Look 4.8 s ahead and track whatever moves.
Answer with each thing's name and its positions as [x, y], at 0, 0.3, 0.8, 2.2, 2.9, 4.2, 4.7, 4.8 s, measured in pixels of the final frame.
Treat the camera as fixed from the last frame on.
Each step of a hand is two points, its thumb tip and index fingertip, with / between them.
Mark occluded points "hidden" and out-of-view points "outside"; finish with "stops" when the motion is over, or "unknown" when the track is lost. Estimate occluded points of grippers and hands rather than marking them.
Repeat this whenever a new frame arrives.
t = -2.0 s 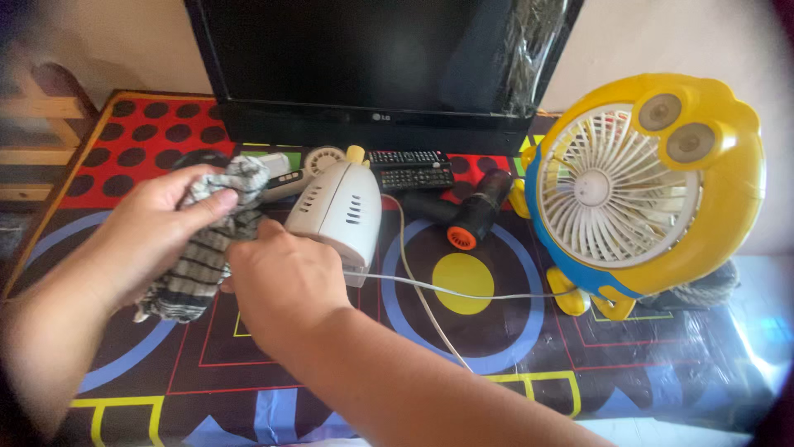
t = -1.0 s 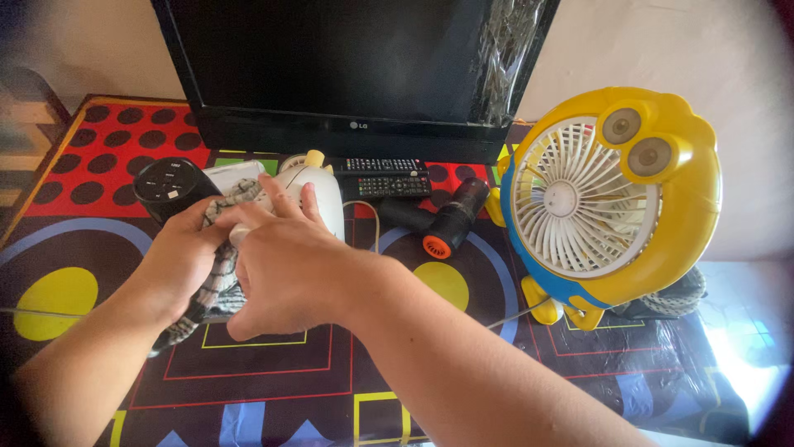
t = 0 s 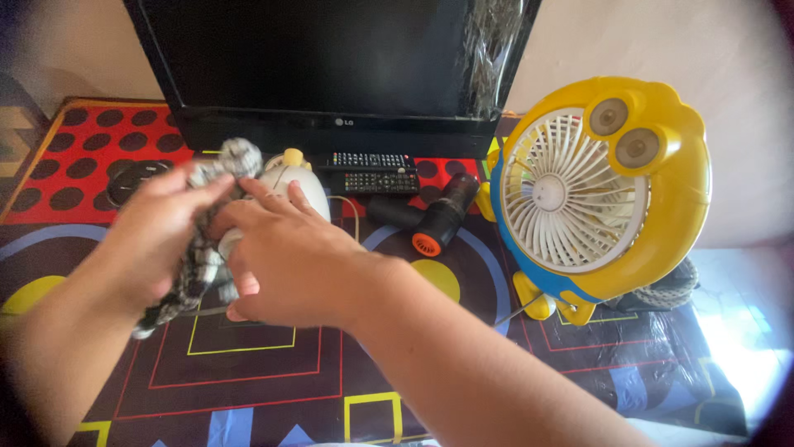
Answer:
black-and-white checkered cloth: [207, 242] [216, 298] [210, 289] [206, 251] [249, 166] [242, 171] [277, 149] [283, 149]
white electric hand mixer: [285, 209] [289, 208] [286, 207] [288, 207] [290, 204] [292, 202] [291, 204] [304, 208]
left hand: [220, 179]/[238, 181] [251, 226]/[269, 235] [241, 199]/[268, 208] [235, 181]/[266, 190] [242, 169]/[260, 166] [233, 155]/[251, 154] [261, 148]/[277, 141] [281, 167]/[290, 164]
right hand: [232, 325]/[262, 307] [247, 323]/[279, 310] [229, 323]/[279, 315] [217, 305]/[262, 304] [227, 314]/[271, 307] [240, 290]/[261, 281] [272, 230]/[276, 185] [292, 217]/[300, 172]

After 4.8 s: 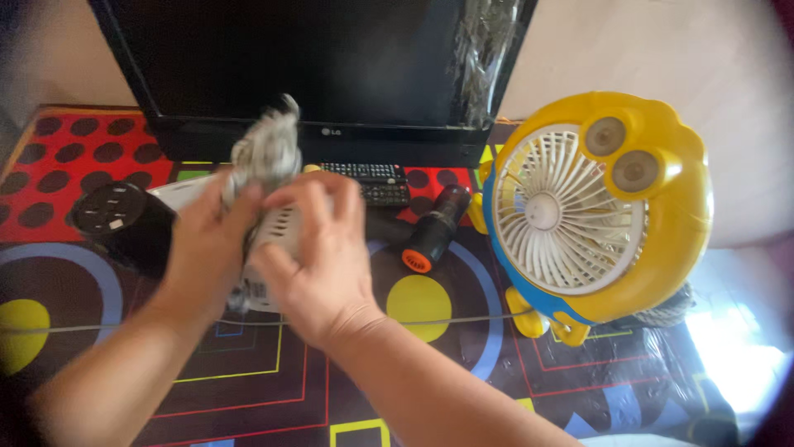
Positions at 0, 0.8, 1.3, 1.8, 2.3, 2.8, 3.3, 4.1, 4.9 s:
black-and-white checkered cloth: [261, 168] [315, 169] [239, 307] [238, 364] [247, 360] [259, 328] [266, 301] [242, 315] [301, 196]
white electric hand mixer: [280, 238] [313, 241] [284, 240] [250, 233] [257, 240] [284, 246] [327, 263] [290, 271] [323, 282]
left hand: [257, 188]/[269, 183] [306, 182]/[316, 174] [265, 214]/[279, 207] [226, 298]/[228, 297] [228, 298]/[232, 301] [245, 283]/[245, 287] [281, 248]/[278, 243] [253, 271]/[258, 261] [287, 201]/[306, 196]
right hand: [267, 249]/[276, 199] [296, 248]/[364, 148] [257, 262]/[285, 177] [214, 251]/[209, 255] [225, 257]/[222, 245] [251, 245]/[323, 154] [304, 283]/[353, 194] [270, 303]/[309, 196] [307, 318]/[340, 208]

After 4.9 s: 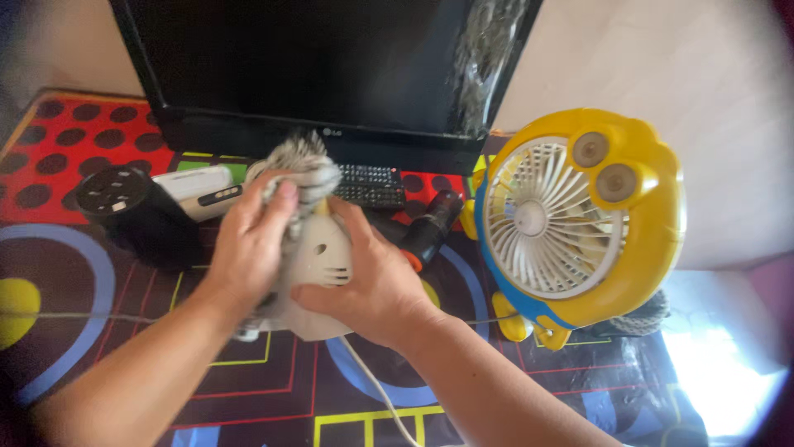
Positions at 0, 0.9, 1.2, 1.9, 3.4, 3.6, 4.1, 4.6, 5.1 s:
black-and-white checkered cloth: [298, 186] [267, 196] [240, 236] [192, 274] [230, 263] [219, 290] [238, 244] [223, 244] [230, 235]
white electric hand mixer: [316, 267] [295, 274] [293, 273] [287, 262] [284, 270] [284, 271] [269, 256] [259, 257] [253, 258]
left hand: [285, 190]/[303, 187] [265, 163]/[275, 183] [253, 179]/[260, 180] [278, 220]/[276, 210] [285, 197]/[290, 187] [269, 205]/[275, 208] [256, 199]/[254, 195] [254, 178]/[252, 170] [254, 179]/[259, 144]
right hand: [301, 299]/[336, 199] [298, 327]/[281, 213] [313, 331]/[267, 231] [344, 310]/[307, 222] [307, 315]/[239, 291] [307, 308]/[222, 286] [245, 263]/[301, 112] [240, 272]/[292, 110] [227, 286]/[266, 113]

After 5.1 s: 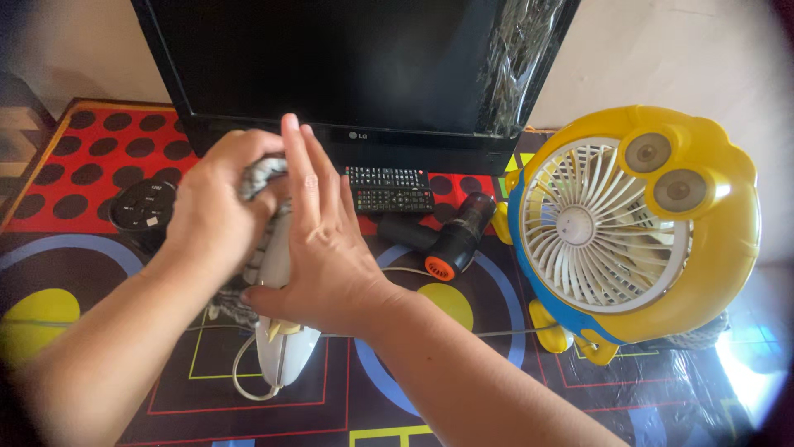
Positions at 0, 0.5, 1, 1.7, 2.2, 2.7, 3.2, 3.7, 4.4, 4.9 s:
black-and-white checkered cloth: [258, 246] [253, 257] [252, 258] [265, 277] [331, 309] [321, 290] [318, 260] [287, 258] [252, 335] [257, 325]
white electric hand mixer: [285, 273] [282, 276] [283, 282] [294, 280] [368, 294] [364, 270] [349, 253] [320, 250] [310, 247] [310, 253]
left hand: [282, 186]/[286, 149] [260, 202]/[283, 169] [261, 202]/[282, 166] [276, 200]/[268, 189] [331, 252]/[328, 222] [322, 245]/[318, 245] [324, 206]/[344, 192] [296, 185]/[313, 181] [267, 295]/[263, 270] [272, 295]/[265, 275]
right hand: [257, 301]/[298, 118] [264, 301]/[294, 124] [264, 305]/[287, 124] [272, 322]/[310, 142] [377, 232]/[422, 220] [394, 198]/[440, 208] [350, 216]/[361, 177] [343, 156]/[358, 151] [315, 150]/[344, 139] [314, 158]/[330, 130]

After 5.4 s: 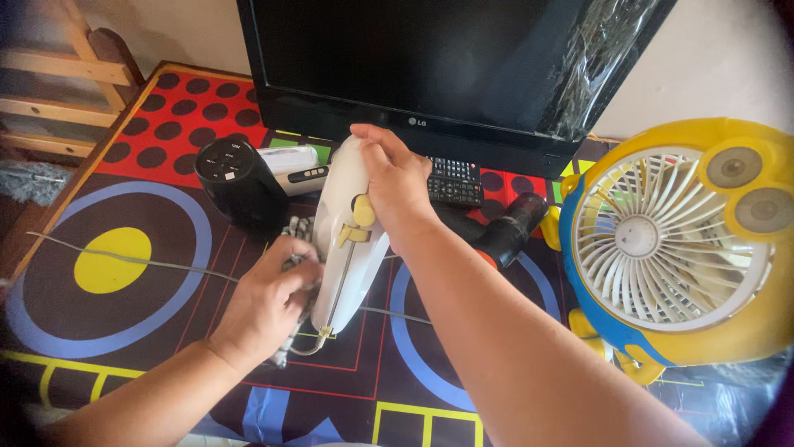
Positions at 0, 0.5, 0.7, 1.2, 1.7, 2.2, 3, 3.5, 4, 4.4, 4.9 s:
black-and-white checkered cloth: [295, 279] [296, 267] [307, 244] [308, 346] [317, 240] [355, 219] [274, 219] [308, 217] [321, 200] [315, 197] [366, 198]
white electric hand mixer: [347, 238] [346, 239] [348, 243] [340, 244] [353, 252] [375, 253] [330, 238] [361, 219] [380, 218] [374, 223] [386, 232]
left hand: [307, 288]/[327, 268] [306, 290]/[325, 274] [316, 254]/[321, 229] [303, 286]/[297, 273] [332, 198]/[321, 177] [373, 215]/[374, 191] [330, 143]/[321, 136] [331, 161]/[314, 149] [357, 132]/[340, 135] [366, 152]/[351, 139] [399, 187]/[388, 175]
right hand: [370, 141]/[355, 131] [370, 149]/[356, 135] [374, 152]/[361, 138] [349, 159]/[335, 144] [361, 160]/[398, 139] [397, 154]/[381, 142] [299, 310]/[383, 200] [358, 242]/[395, 175] [374, 251]/[409, 182] [372, 252]/[410, 178] [379, 260]/[409, 188]

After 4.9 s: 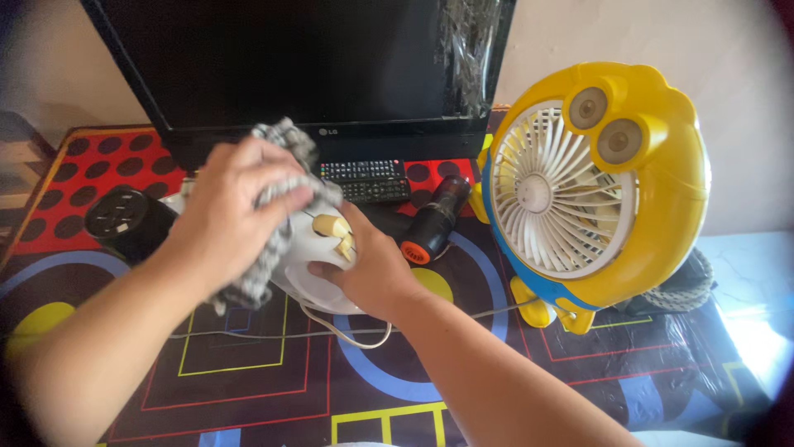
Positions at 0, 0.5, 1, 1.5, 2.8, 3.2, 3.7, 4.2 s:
black-and-white checkered cloth: [280, 217] [282, 200] [274, 193] [304, 186] [240, 239] [216, 292] [220, 305] [282, 226]
white electric hand mixer: [313, 245] [322, 249] [318, 254] [319, 252] [298, 254] [286, 279] [289, 293] [298, 286]
left hand: [308, 201]/[301, 192] [300, 213]/[299, 193] [321, 217]/[319, 202] [352, 212]/[340, 207] [247, 191]/[226, 185] [255, 226]/[243, 244] [294, 235]/[279, 260] [311, 218]/[294, 206]
right hand: [309, 272]/[329, 200] [316, 259]/[334, 191] [311, 270]/[333, 223] [316, 276]/[341, 242] [332, 287]/[319, 214] [350, 281]/[336, 251] [344, 276]/[333, 257] [344, 271]/[334, 250]

